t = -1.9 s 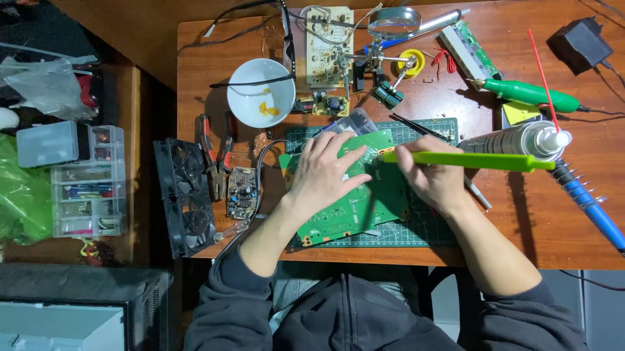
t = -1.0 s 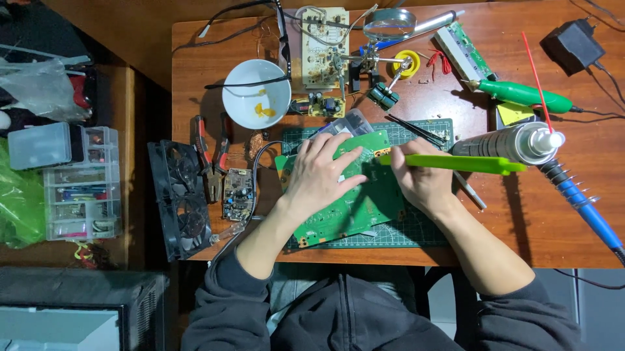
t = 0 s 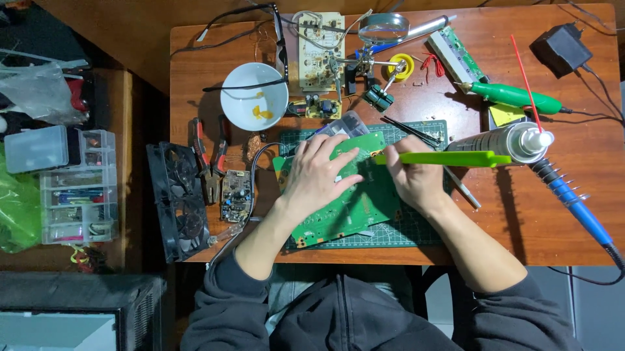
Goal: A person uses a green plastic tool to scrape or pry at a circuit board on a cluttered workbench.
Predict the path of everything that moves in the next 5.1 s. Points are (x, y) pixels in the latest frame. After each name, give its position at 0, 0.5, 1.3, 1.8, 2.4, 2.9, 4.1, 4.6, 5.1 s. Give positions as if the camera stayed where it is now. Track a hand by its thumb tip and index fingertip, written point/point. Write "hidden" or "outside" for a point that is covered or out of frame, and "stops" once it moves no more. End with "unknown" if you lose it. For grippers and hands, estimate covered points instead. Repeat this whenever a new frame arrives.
right hand: (390, 150)/(390, 162) (384, 153)/(386, 165) (387, 150)/(390, 164) (391, 147)/(389, 160) (383, 152)/(384, 160) (379, 156)/(380, 161) (375, 157)/(377, 158) (380, 154)/(382, 158) (380, 153)/(383, 157)

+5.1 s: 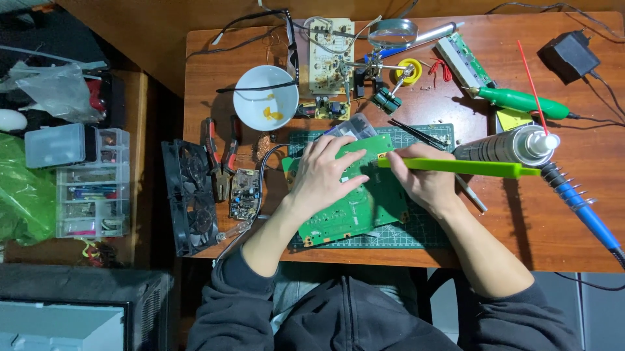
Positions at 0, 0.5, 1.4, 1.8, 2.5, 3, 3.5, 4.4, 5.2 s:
lime green plastic brush tool: (458, 167) (458, 167) (459, 164) (460, 167) (444, 144) (419, 147) (478, 168) (446, 172) (462, 162)
left hand: (364, 176)/(363, 152) (363, 169)/(363, 154) (358, 164)/(361, 155) (360, 166)/(362, 155) (362, 167)/(363, 155) (362, 166)/(363, 154) (354, 159)/(361, 155) (346, 157)/(361, 156) (345, 157)/(361, 156)
right hand: (387, 155)/(390, 159) (392, 154)/(393, 164) (397, 152)/(399, 167) (397, 150)/(397, 162) (405, 161)/(413, 183) (398, 168)/(403, 190) (408, 166)/(401, 169) (381, 163)/(385, 173) (399, 155)/(399, 166)

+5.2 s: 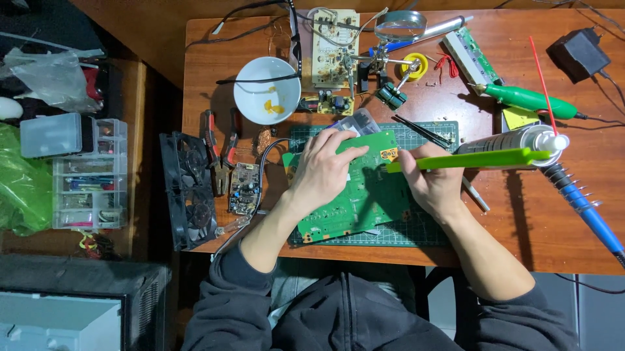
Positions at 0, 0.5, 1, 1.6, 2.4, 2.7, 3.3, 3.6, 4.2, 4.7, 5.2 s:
lime green plastic brush tool: (467, 161) (468, 180) (465, 143) (472, 165) (474, 169) (471, 166) (466, 169) (469, 164) (478, 162) (446, 175) (441, 172)
left hand: (347, 154)/(363, 152) (354, 156)/(362, 152) (358, 160)/(363, 152) (368, 168)/(370, 138) (370, 169)/(362, 144) (367, 165)/(363, 144) (360, 164)/(362, 146) (356, 163)/(362, 147) (349, 153)/(361, 146) (341, 153)/(363, 145) (343, 154)/(364, 145)
right hand: (403, 153)/(402, 163) (392, 173)/(394, 171) (415, 167)/(414, 185) (404, 155)/(399, 155) (406, 154)/(399, 161) (405, 152)/(397, 157) (416, 151)/(402, 138) (422, 151)/(396, 149) (420, 156)/(415, 158) (389, 165)/(385, 166) (392, 160)/(386, 163)

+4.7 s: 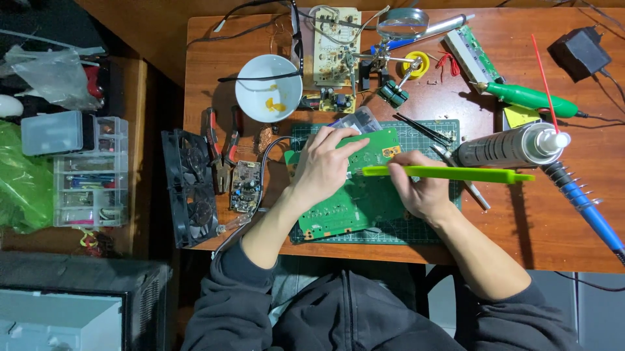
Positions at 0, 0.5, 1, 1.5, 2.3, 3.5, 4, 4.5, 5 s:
lime green plastic brush tool: (447, 173) (442, 170) (445, 164) (453, 166) (458, 172) (462, 167) (452, 167) (457, 169) (459, 169)
left hand: (342, 150)/(365, 144) (345, 152)/(365, 143) (355, 153)/(365, 145) (359, 156)/(366, 144) stops
right hand: (391, 163)/(387, 164) (393, 158)/(387, 161) (394, 158)/(389, 164) (404, 154)/(398, 161) (406, 157)/(398, 162) (408, 160)/(402, 164) (402, 157)/(395, 163) (405, 156)/(397, 160) (409, 154)/(401, 158)

